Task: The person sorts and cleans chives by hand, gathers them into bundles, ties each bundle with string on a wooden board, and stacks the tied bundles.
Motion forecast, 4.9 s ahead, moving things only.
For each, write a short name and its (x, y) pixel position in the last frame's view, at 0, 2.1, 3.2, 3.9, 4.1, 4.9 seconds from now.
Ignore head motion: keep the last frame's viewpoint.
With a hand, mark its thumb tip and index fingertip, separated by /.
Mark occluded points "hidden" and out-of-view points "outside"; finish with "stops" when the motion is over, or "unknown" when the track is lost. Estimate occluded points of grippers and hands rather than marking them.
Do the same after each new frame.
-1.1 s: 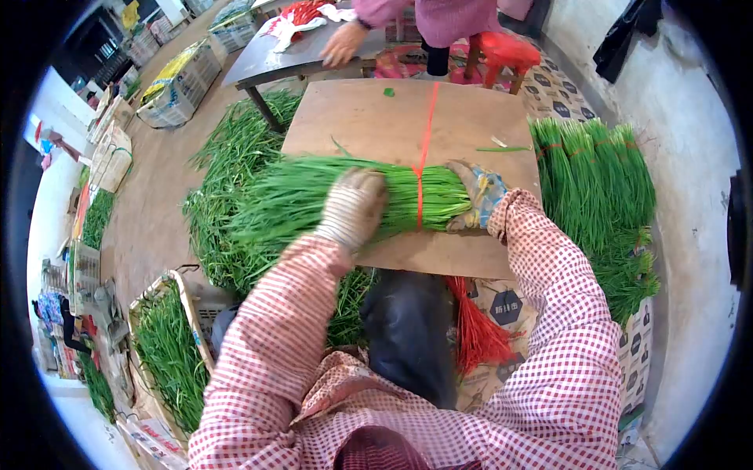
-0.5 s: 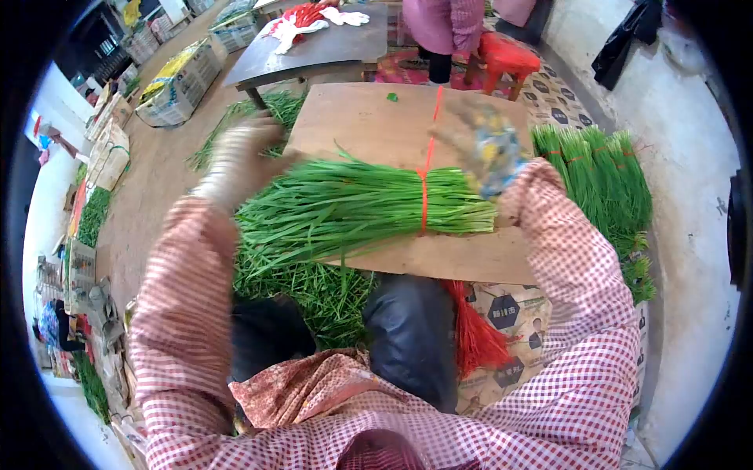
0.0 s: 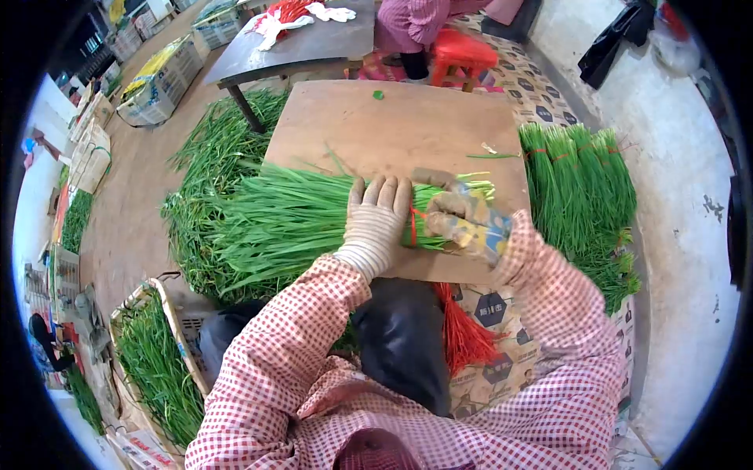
chive bundle tied with red string: (353, 219) (266, 268) (493, 369) (597, 254) (610, 173) (610, 173)
left hand: (412, 241)/(402, 177) (182, 320)/(214, 288) (529, 372)/(534, 339) (498, 297)/(527, 264) (501, 297)/(529, 265) (383, 134)/(363, 115)
right hand: (426, 228)/(421, 221) (209, 329)/(187, 275) (520, 405)/(534, 374) (639, 272)/(653, 287) (556, 299)/(575, 292) (467, 385)/(465, 382)

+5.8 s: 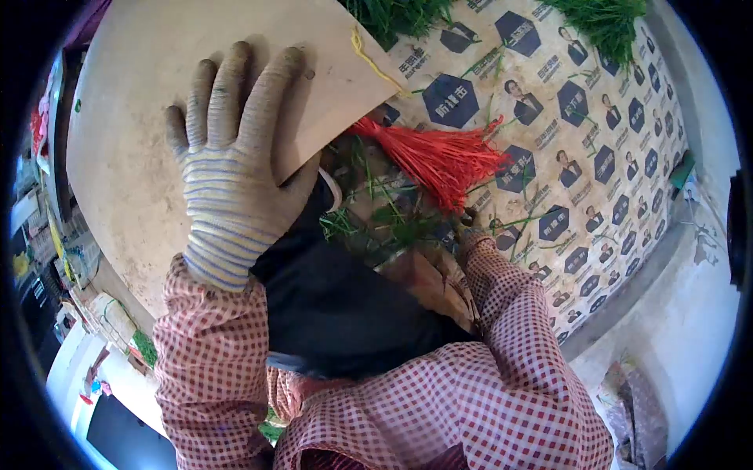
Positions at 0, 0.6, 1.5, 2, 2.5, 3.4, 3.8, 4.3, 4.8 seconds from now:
single red string: hidden hidden (197, 213) (173, 198) hidden hidden hidden hidden hidden
left hand: (292, 148)/(290, 55) (287, 146)/(288, 53) (184, 264)/(145, 229) (245, 387)/(234, 388) (294, 416)/(281, 421) (361, 421)/(356, 423) (320, 418)/(319, 424) (323, 412)/(321, 414) (369, 427)/(371, 429)
right hand: (457, 223)/(466, 210) (463, 225)/(469, 207) (145, 187)/(150, 156) (138, 171)/(110, 134) (146, 281)/(114, 253) (315, 413)/(317, 422) (316, 412)/(316, 414) (306, 398)/(308, 406) (322, 420)/(324, 422)

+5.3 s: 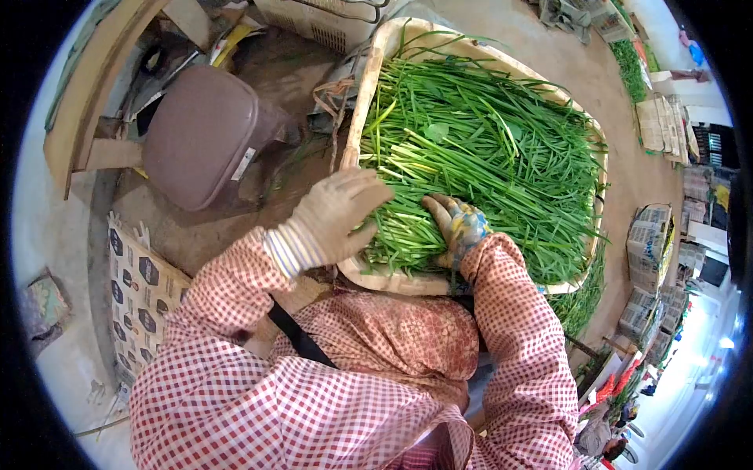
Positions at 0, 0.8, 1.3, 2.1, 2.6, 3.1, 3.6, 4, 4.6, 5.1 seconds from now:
untied bunch of chives: (433, 235) (428, 244) (423, 245) (424, 242) (421, 239) (423, 238) (495, 202) (513, 226) (532, 242) (564, 261)
left hand: (370, 228)/(387, 188) (371, 201)/(412, 173) (371, 199)/(411, 168) (377, 196)/(409, 163) (377, 197)/(410, 162) (373, 202)/(413, 165) (398, 191)/(430, 137) (470, 258)/(467, 164) (532, 279)/(537, 211) (519, 283)/(551, 238)
right hand: (440, 260)/(426, 198) (442, 272)/(437, 205) (410, 279)/(397, 211) (420, 267)/(395, 208) (396, 239)/(387, 217) (393, 234)/(398, 220) (484, 212)/(492, 161) (504, 243)/(514, 189) (532, 286)/(596, 218) (563, 247)/(581, 227)

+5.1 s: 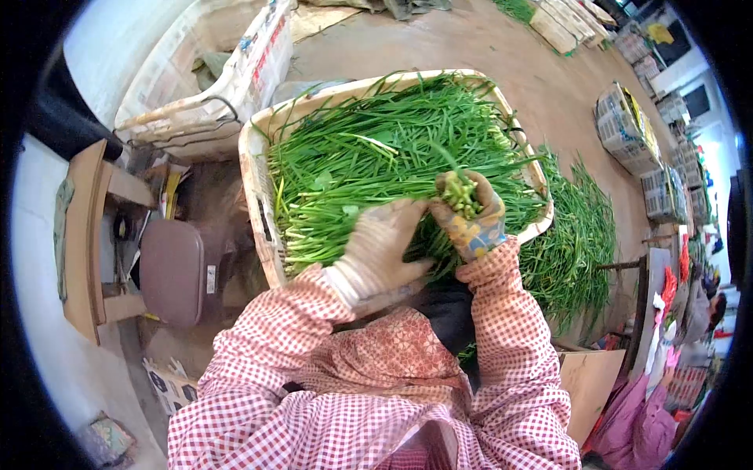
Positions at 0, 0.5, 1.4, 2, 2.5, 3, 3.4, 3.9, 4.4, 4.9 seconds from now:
untied bunch of chives: (453, 214) (505, 197) (667, 394) (581, 361) (675, 398) (656, 387) (571, 412) (572, 371) (476, 406) (477, 384)
left hand: (426, 261)/(424, 204) (407, 259)/(408, 200) (545, 440)/(553, 417) (586, 350)/(594, 357) (623, 434)/(649, 406) (604, 408)/(634, 393) (602, 391)/(592, 398) (541, 406)/(555, 381) (425, 445)/(452, 415) (435, 429)/(449, 401)
right hand: (431, 203)/(446, 173) (502, 186)/(517, 165) unknown

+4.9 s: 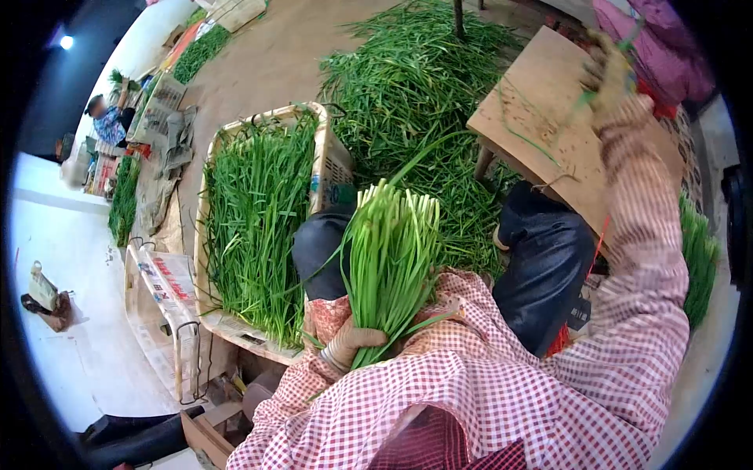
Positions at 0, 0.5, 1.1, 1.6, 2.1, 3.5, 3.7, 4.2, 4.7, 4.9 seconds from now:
untied bunch of chives: (386, 270) (395, 272) (401, 271) (406, 272) (414, 271) (429, 275) (426, 293) (445, 295) (397, 280) (408, 279)
left hand: (387, 343)/(400, 302) (399, 342)/(398, 302) (396, 336)/(406, 302) (410, 335)/(411, 302) (408, 335)/(405, 296) (425, 323)/(425, 295) (421, 313)/(436, 293) (421, 342)/(419, 296) (377, 357)/(380, 309) (379, 349)/(394, 309)
right hand: (580, 40)/(568, 47) (431, 269)/(427, 223) (431, 225)/(438, 191) (419, 235)/(416, 224) (445, 199)/(440, 192) (444, 140)/(432, 145) (411, 236)/(399, 233) (423, 270)/(422, 242) (423, 167)/(427, 165) (416, 190)/(407, 193)

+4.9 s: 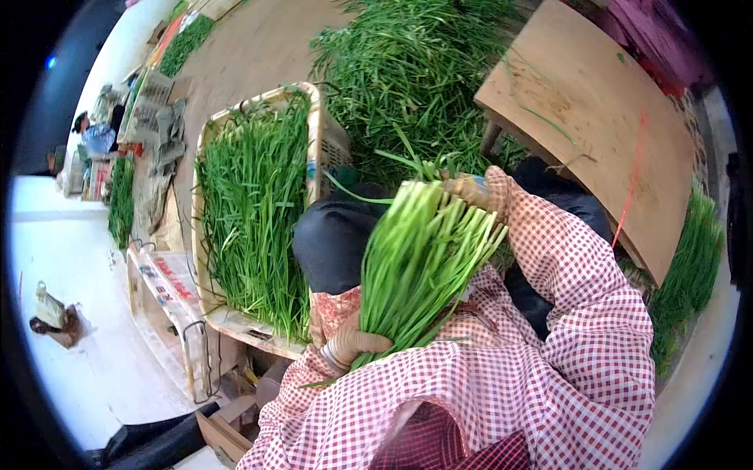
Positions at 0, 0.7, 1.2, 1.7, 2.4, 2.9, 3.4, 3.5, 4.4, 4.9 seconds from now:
untied bunch of chives: (418, 270) (403, 268) (403, 272) (408, 268) (414, 265) (416, 262) (410, 271) hidden hidden hidden
left hand: (390, 348)/(404, 302) (393, 337)/(393, 297) (379, 321)/(395, 297) (385, 316)/(405, 294) (377, 307)/(397, 292) (378, 308)/(396, 291) (379, 326)/(389, 299) unknown
right hand: (422, 173)/(412, 175) (433, 226)/(435, 202) (422, 167)/(418, 154) (402, 215)/(397, 211) (452, 163)/(449, 152) (424, 170)/(424, 161) (418, 214)/(407, 202) (419, 167)/(417, 161) (436, 189)/(433, 151) (414, 247)/(399, 214)

